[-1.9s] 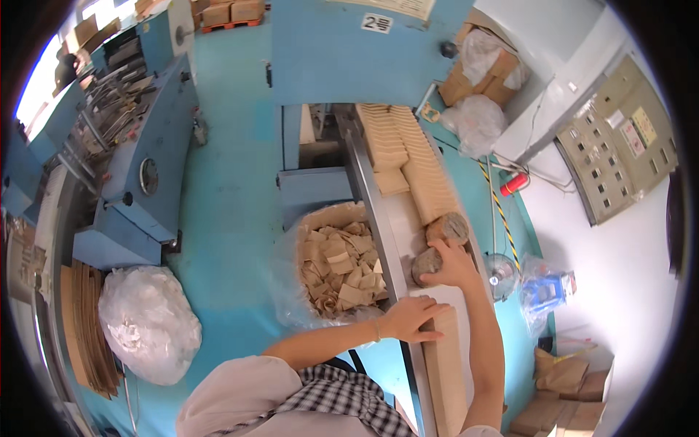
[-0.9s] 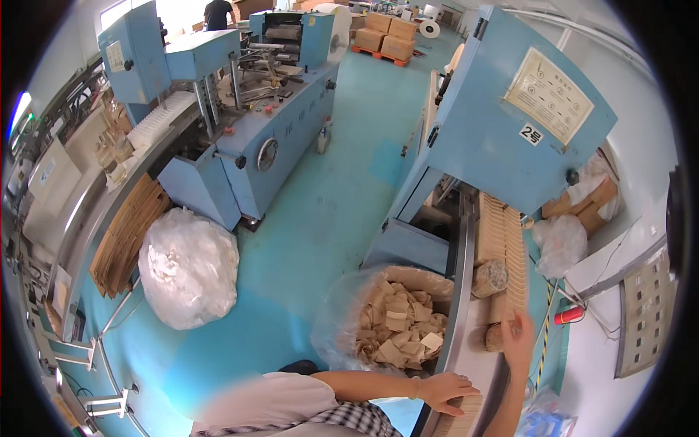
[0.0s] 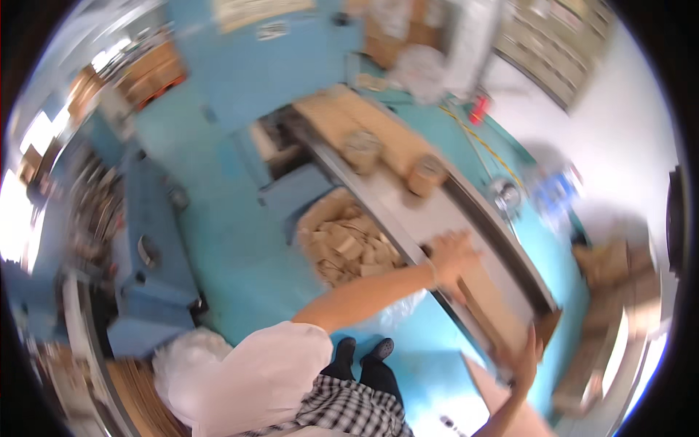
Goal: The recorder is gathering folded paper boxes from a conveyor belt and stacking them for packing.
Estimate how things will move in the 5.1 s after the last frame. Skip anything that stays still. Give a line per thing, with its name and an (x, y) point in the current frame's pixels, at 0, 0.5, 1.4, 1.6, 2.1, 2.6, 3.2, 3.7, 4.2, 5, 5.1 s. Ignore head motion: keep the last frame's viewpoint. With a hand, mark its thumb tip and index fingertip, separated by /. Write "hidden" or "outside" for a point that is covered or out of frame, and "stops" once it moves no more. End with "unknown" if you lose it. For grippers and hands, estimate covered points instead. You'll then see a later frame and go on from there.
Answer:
long stack of folded brown paper: (488, 306) (507, 318) outside outside outside outside outside outside outside stops
left hand: (460, 300)/(479, 254) (466, 298)/(494, 264) outside outside outside outside outside outside outside stops
right hand: (499, 355)/(535, 328) (510, 366)/(542, 354) outside outside outside outside outside outside stops

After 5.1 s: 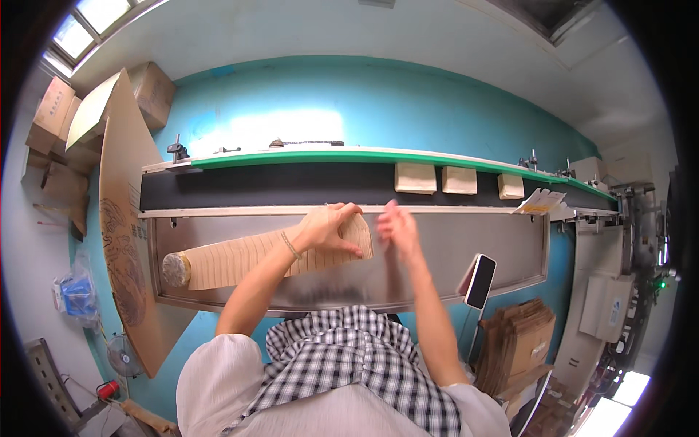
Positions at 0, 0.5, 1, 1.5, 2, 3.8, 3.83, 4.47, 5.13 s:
long stack of folded brown paper: (273, 255) (268, 254) (263, 254) (261, 253) (259, 253) (248, 253) stops
small folded paper bundle: hidden (392, 184) (450, 185) (450, 185) (450, 185) hidden hidden hidden hidden
small folded paper bundle: hidden hidden (367, 223) (421, 175) (421, 175) hidden hidden hidden hidden
left hand: (359, 255)/(358, 213) (354, 254)/(351, 213) (345, 257)/(343, 215) (338, 255)/(335, 214) (335, 255)/(332, 213) (312, 256)/(310, 216) (310, 256)/(308, 215) (302, 256)/(300, 214) (295, 260)/(292, 220)
right hand: (387, 208)/(384, 209) (388, 198)/(385, 200) (368, 223)/(367, 223) (351, 230)/(351, 230) (338, 228)/(340, 225) (319, 226)/(324, 222) (318, 227)/(322, 224) (304, 236)/(311, 230) (298, 234)/(307, 230)

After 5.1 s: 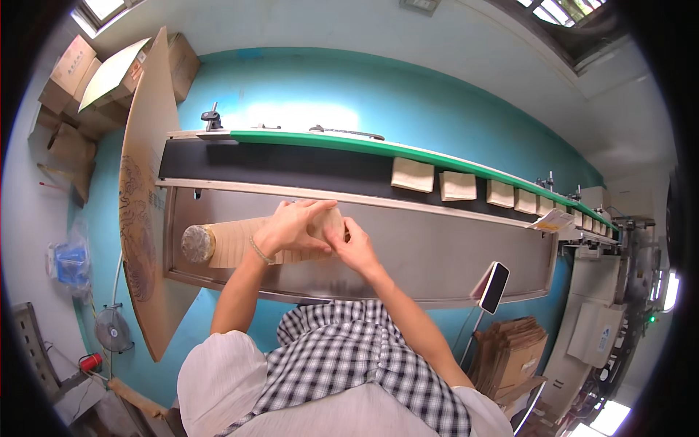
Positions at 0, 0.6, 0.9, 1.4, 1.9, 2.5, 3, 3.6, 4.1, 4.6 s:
long stack of folded brown paper: (273, 239) (270, 239) (268, 238) (264, 237) (265, 237) (262, 237) (258, 237) (262, 237) (294, 223) (297, 223)
small folded paper bundle: hidden hidden (331, 226) (417, 173) (417, 173) (417, 173) (417, 173) hidden hidden hidden
left hand: (328, 250)/(329, 209) (323, 249)/(322, 210) (318, 249)/(317, 209) (312, 246)/(312, 208) (308, 244)/(306, 209) (301, 244)/(300, 209) (297, 246)/(295, 212) (238, 252)/(218, 256) (322, 237)/(279, 201) (324, 234)/(286, 201)
right hand: (331, 224)/(337, 222) (331, 219)/(333, 218) (341, 220)/(341, 221) (320, 224)/(320, 227) (310, 218)/(315, 216) (306, 218)/(312, 218) (343, 192)/(338, 195) (305, 221)/(297, 226) (333, 225)/(334, 214) (329, 215)/(330, 216)

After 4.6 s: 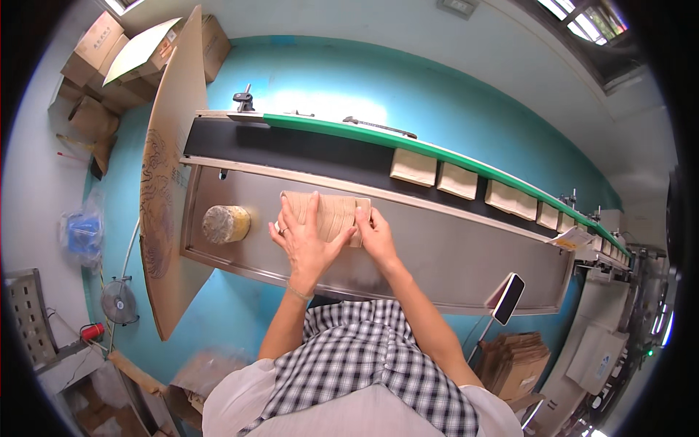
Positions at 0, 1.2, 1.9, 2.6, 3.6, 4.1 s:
long stack of folded brown paper: (322, 217) (323, 219) (328, 220) (325, 220) (352, 222) (363, 223)
left hand: (349, 231)/(314, 194) (348, 232)/(320, 196) (348, 235)/(323, 198) (346, 236)/(320, 198) (367, 238)/(336, 197) (375, 241)/(337, 202)
right hand: (355, 212)/(355, 213) (375, 198)/(371, 203) (377, 197)/(372, 202) (403, 187)/(397, 187) (372, 227)/(373, 224) (379, 217)/(377, 219)

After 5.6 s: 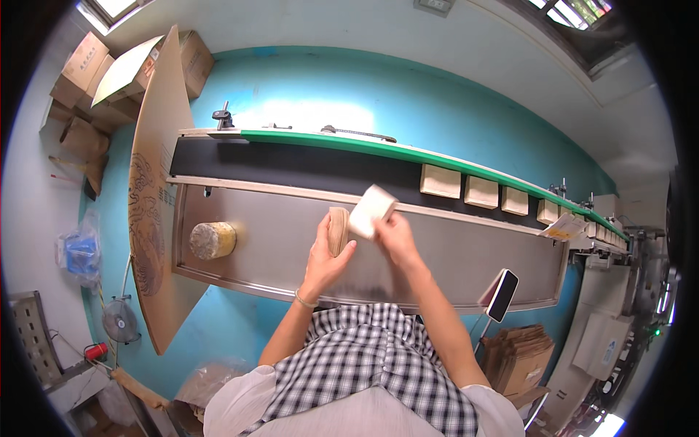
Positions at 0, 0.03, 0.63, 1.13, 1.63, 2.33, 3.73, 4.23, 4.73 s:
small folded paper bundle: (371, 211) (383, 196) (457, 185) (457, 185) (457, 185) hidden hidden hidden hidden
left hand: (357, 242)/(333, 213) (357, 242)/(333, 213) (348, 265)/(337, 231) (346, 260)/(338, 230) (329, 310)/(326, 284) (302, 398)/(305, 389) outside outside outside
right hand: (375, 212)/(371, 215) (382, 202)/(377, 205) (374, 231)/(375, 229) (355, 255)/(358, 250) (356, 256)/(359, 252) (360, 248)/(361, 244) outside outside outside

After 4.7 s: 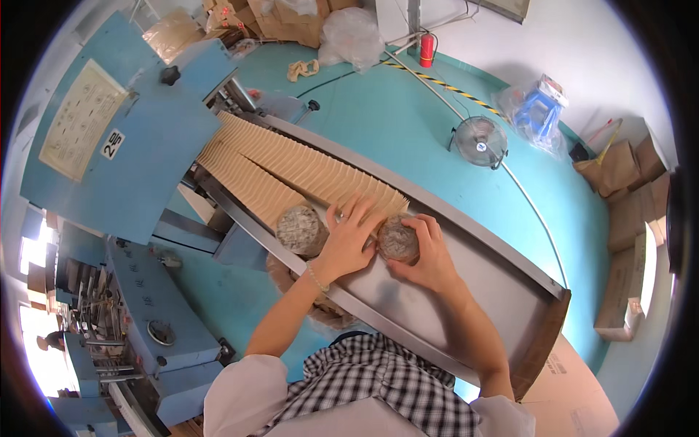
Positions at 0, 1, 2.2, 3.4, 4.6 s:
brown tape-wrapped cylindrical weight: (399, 239) (396, 295) stops
long stack of folded brown paper: (330, 181) (339, 194) (345, 195) (410, 225) (489, 284)
left hand: (370, 244)/(382, 217) (272, 152)/(264, 145) (284, 144)/(272, 136) (361, 185)/(326, 168) (447, 254)/(440, 216)
right hand: (391, 262)/(406, 221) (409, 234)/(413, 222) (414, 229)/(413, 220) (455, 266)/(481, 251) (364, 331)/(360, 302)

